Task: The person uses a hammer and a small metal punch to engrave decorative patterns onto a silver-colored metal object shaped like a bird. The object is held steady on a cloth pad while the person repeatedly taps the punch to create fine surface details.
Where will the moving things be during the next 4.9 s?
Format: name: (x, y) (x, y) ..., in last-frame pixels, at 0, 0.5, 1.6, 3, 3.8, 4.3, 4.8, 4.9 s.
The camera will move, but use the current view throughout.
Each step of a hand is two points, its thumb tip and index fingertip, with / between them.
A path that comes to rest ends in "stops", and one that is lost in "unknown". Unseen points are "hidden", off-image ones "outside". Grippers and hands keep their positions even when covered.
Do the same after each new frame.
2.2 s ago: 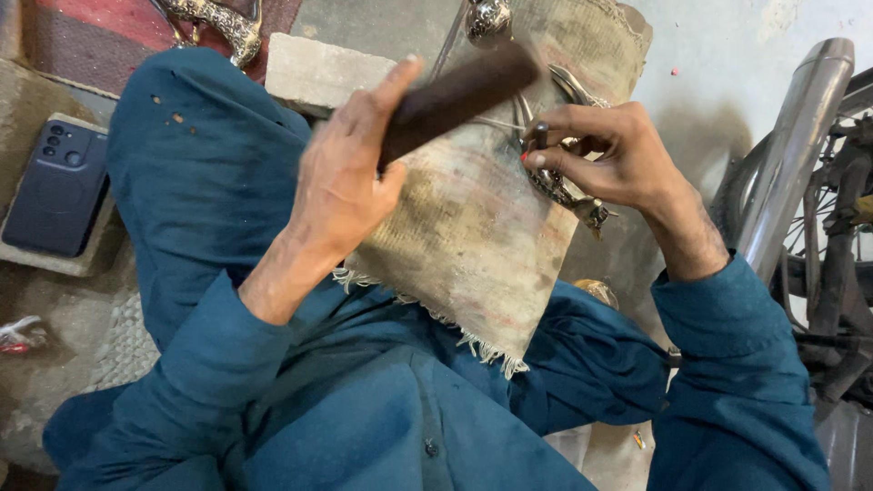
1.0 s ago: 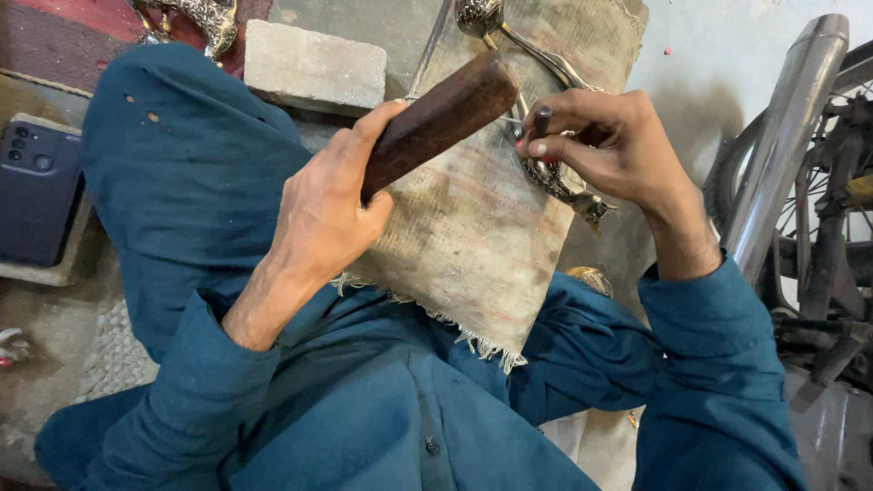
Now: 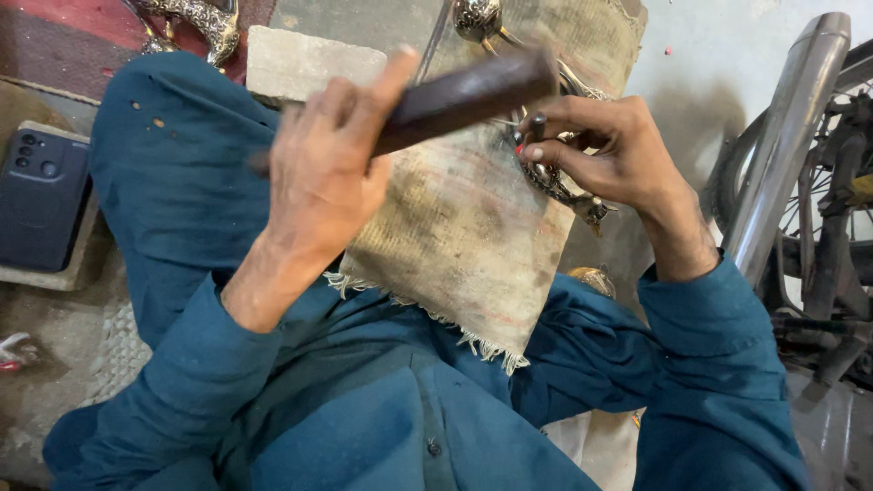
dark wooden mallet stick: (412, 116) (398, 122) (397, 120) (401, 90) (395, 93) (332, 145) (351, 145) (364, 150)
small metal punch: (535, 132) (542, 121) (533, 125) (529, 127) (526, 129) (617, 110) (535, 126) (530, 126)
left hand: (388, 151)/(407, 63) (379, 178)/(376, 82) (379, 146)/(402, 55) (389, 142)/(389, 45) (391, 166)/(392, 77) (330, 201)/(312, 126) (352, 200)/(330, 128) (360, 205)/(342, 126)
right hand: (530, 151)/(527, 127) (533, 140)/(534, 115) (528, 145)/(529, 114) (523, 149)/(520, 117) (524, 152)/(524, 118) (605, 118)/(617, 80) (530, 146)/(527, 115) (526, 146)/(526, 117)

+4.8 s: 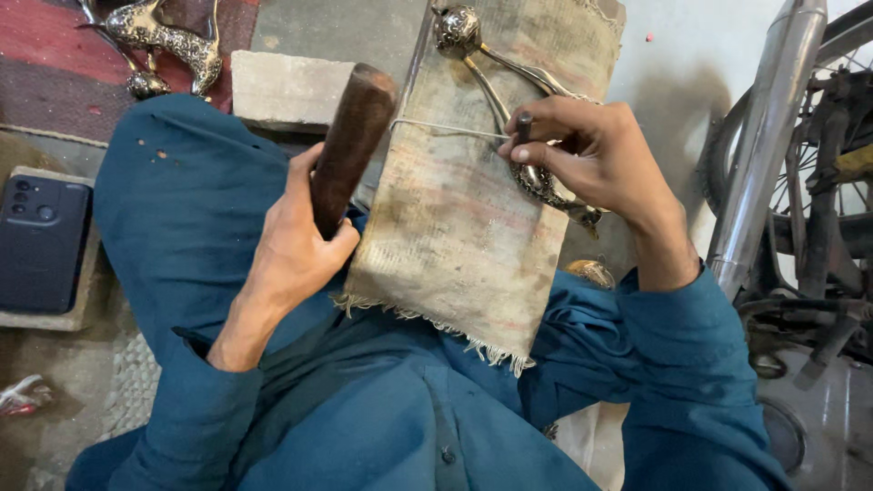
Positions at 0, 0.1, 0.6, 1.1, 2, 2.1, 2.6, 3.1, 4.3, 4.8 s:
dark wooden mallet stick: (342, 164) (356, 167) (396, 138) (402, 130) (400, 107) (373, 129) (385, 106) (403, 107) (381, 118) (353, 107)
small metal punch: (522, 132) (518, 132) (518, 131) (518, 129) (517, 129) (516, 130) (527, 122) (524, 124) (519, 129) (539, 114)
left hand: (348, 217)/(321, 148) (357, 221)/(333, 146) (376, 185)/(371, 99) (381, 178)/(390, 92) (368, 150)/(393, 78) (364, 148)/(388, 71) (371, 162)/(359, 73) (377, 164)/(397, 77) (352, 126)/(401, 61) (339, 163)/(332, 71)
right hand: (519, 151)/(514, 122) (515, 152)/(513, 123) (514, 151)/(513, 118) (514, 151)/(511, 112) (514, 149)/(507, 112) (512, 150)/(509, 113) (519, 141)/(519, 114) (517, 144)/(517, 108) (515, 144)/(512, 104) (530, 129)/(528, 102)

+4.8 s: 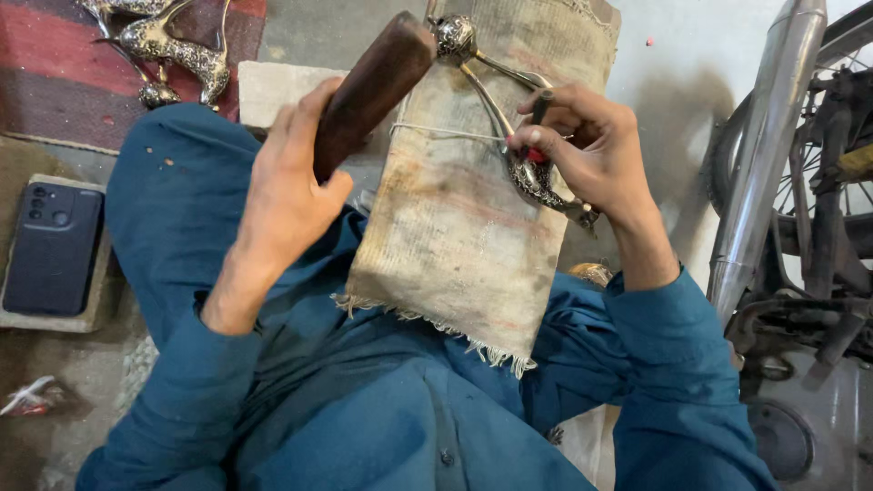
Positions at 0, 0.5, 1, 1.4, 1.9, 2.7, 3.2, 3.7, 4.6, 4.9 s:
dark wooden mallet stick: (355, 112) (378, 136) (384, 143) (374, 135) (383, 133) (377, 120) (368, 125) (338, 146) (307, 216) (314, 218)
small metal punch: (536, 116) (522, 122) (517, 127) (517, 128) (514, 130) (513, 129) (512, 124) (572, 107) (613, 162) (610, 170)
left hand: (341, 167)/(333, 77) (367, 200)/(355, 109) (374, 202)/(361, 122) (364, 178)/(369, 87) (383, 169)/(392, 78) (368, 141)/(390, 65) (357, 144)/(384, 77) (342, 214)/(323, 135) (295, 252)/(306, 196) (296, 253)/(323, 189)
right hand: (527, 131)/(525, 105) (515, 141)/(511, 113) (511, 147)/(506, 117) (512, 147)/(507, 118) (509, 148)/(505, 121) (510, 146)/(505, 117) (513, 144)/(509, 118) (564, 117)/(563, 95) (607, 162)/(618, 147) (602, 177)/(604, 162)

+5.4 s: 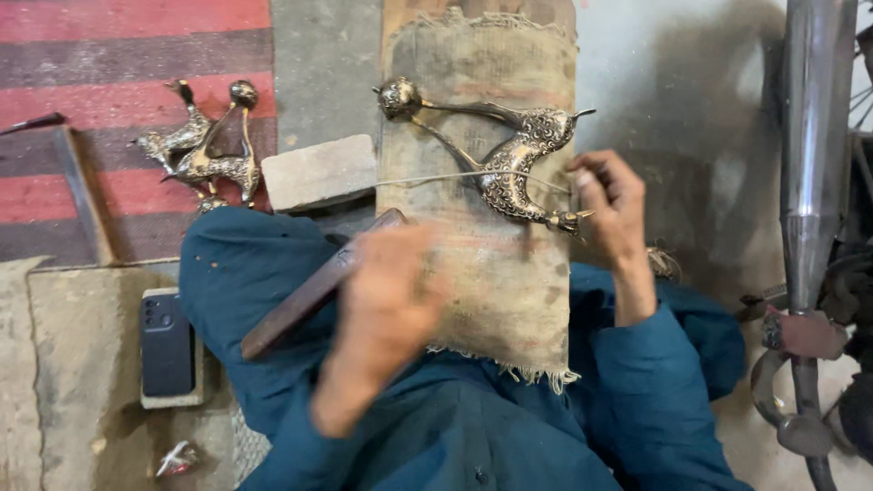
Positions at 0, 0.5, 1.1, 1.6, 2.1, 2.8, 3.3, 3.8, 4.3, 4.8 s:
dark wooden mallet stick: (322, 284) (322, 284) (322, 284) (322, 284) (322, 284) (322, 284) (325, 281) (327, 278) (315, 262) (314, 249)
small metal punch: (578, 184) (588, 183) (600, 182) (585, 194) (554, 214) (554, 225) (592, 216) (572, 191) (464, 122) (467, 132)
engraved silver animal figurine: (518, 155) (518, 152) (489, 183) (486, 160) (489, 150) (494, 162) (477, 186) (479, 195) stops
thin white cord: (469, 175) (466, 165) (476, 153) (490, 168) (475, 176) (484, 219) (474, 212) (455, 211) stops
left hand: (442, 274)/(435, 225) (586, 248)/(575, 192) (497, 280)/(452, 208) (437, 208)/(443, 139) (395, 175)/(403, 164) (442, 202)/(421, 142) (399, 174)/(423, 110) (332, 311)/(319, 275) (330, 309)/(304, 285) (335, 284)/(306, 251)
right hand: (576, 174)/(572, 170) (551, 175)/(558, 169) (584, 163)/(585, 169) (560, 185)/(564, 186) (521, 209)/(529, 183) (525, 218)/(536, 181) (575, 190)/(581, 197) (555, 198)/(553, 175) (454, 139)/(455, 111) (451, 144)/(458, 124)

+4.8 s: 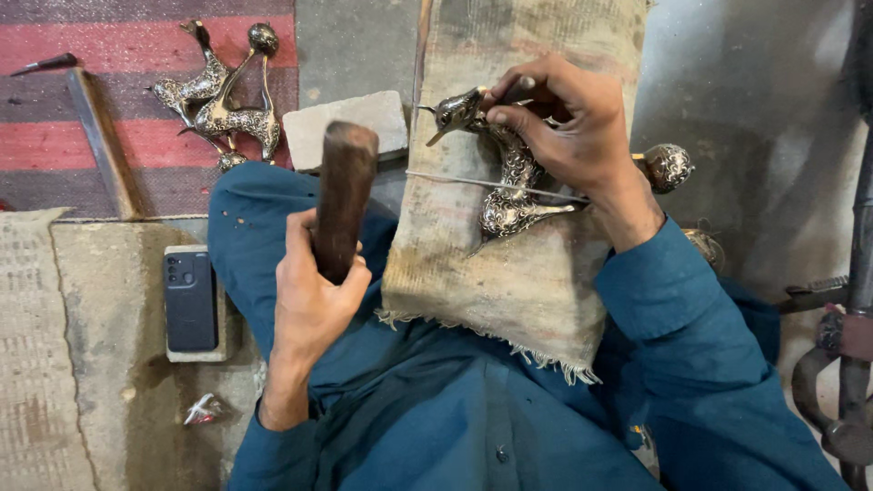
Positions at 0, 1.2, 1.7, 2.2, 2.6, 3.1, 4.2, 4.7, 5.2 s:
dark wooden mallet stick: (340, 218) (370, 228) (362, 235) (356, 241) (298, 214) (315, 148) (354, 49) (365, 81) (354, 77)
small metal punch: (513, 95) (598, 260) (590, 266) (641, 232) (499, 126) (478, 115) (477, 106) (472, 110) (470, 112)
engraved silver animal figurine: (517, 170) (518, 173) (556, 148) (555, 137) stops
thin white cord: (488, 184) (502, 198) (519, 220) (507, 207) stops
left hand: (359, 254)/(331, 219) (435, 155)/(442, 77) (481, 194)/(496, 130) (363, 273)/(356, 234) (316, 267)/(303, 239) (317, 205)/(297, 158) (307, 119)/outside (304, 119)/(345, 31) (309, 127)/(338, 34)
right hand: (494, 108)/(504, 86) (583, 242)/(610, 215) (569, 256)/(577, 238) (629, 245)/(632, 221) (497, 147)/(499, 107) (472, 141)/(474, 101) (471, 133)/(475, 96) (468, 134)/(469, 107) (469, 135)/(463, 98)

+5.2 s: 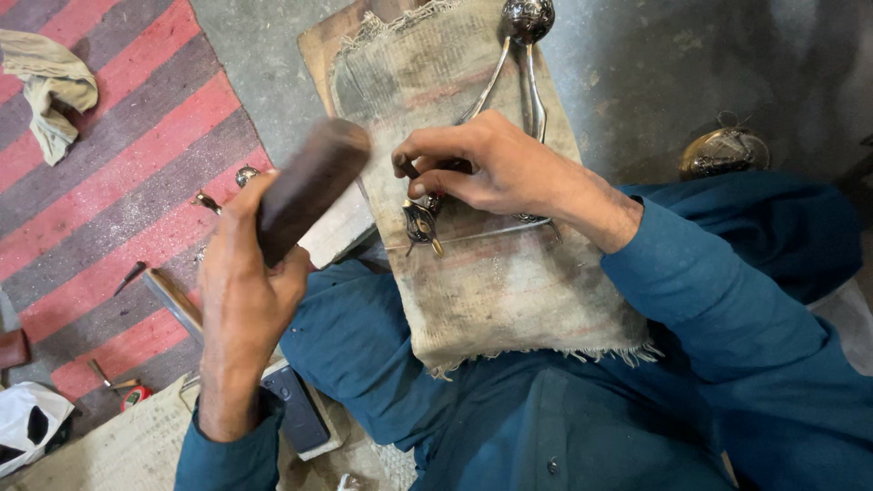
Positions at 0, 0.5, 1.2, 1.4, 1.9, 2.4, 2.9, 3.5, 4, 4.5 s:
dark wooden mallet stick: (293, 209) (305, 211) (308, 246) (308, 236) (295, 217) (317, 199) (312, 205) (296, 215) (322, 216) (317, 198)
small metal punch: (408, 169) (408, 172) (427, 148) (427, 152) (426, 158) (423, 158) (428, 158) (434, 142) (450, 148) (454, 141)
left hand: (294, 248)/(271, 176) (291, 244)/(271, 177) (321, 279)/(285, 223) (321, 270)/(284, 217) (309, 248)/(258, 178) (312, 244)/(284, 161) (302, 234)/(282, 162) (317, 245)/(270, 180) (334, 251)/(294, 182) (311, 220)/(303, 149)
right hand: (417, 187)/(395, 162) (417, 191)/(393, 168) (434, 166)/(417, 135) (436, 172)/(421, 142) (432, 178)/(420, 151) (433, 180)/(415, 157) (436, 178)/(421, 157) (435, 162)/(425, 135) (453, 162)/(436, 139) (459, 159)/(445, 138)

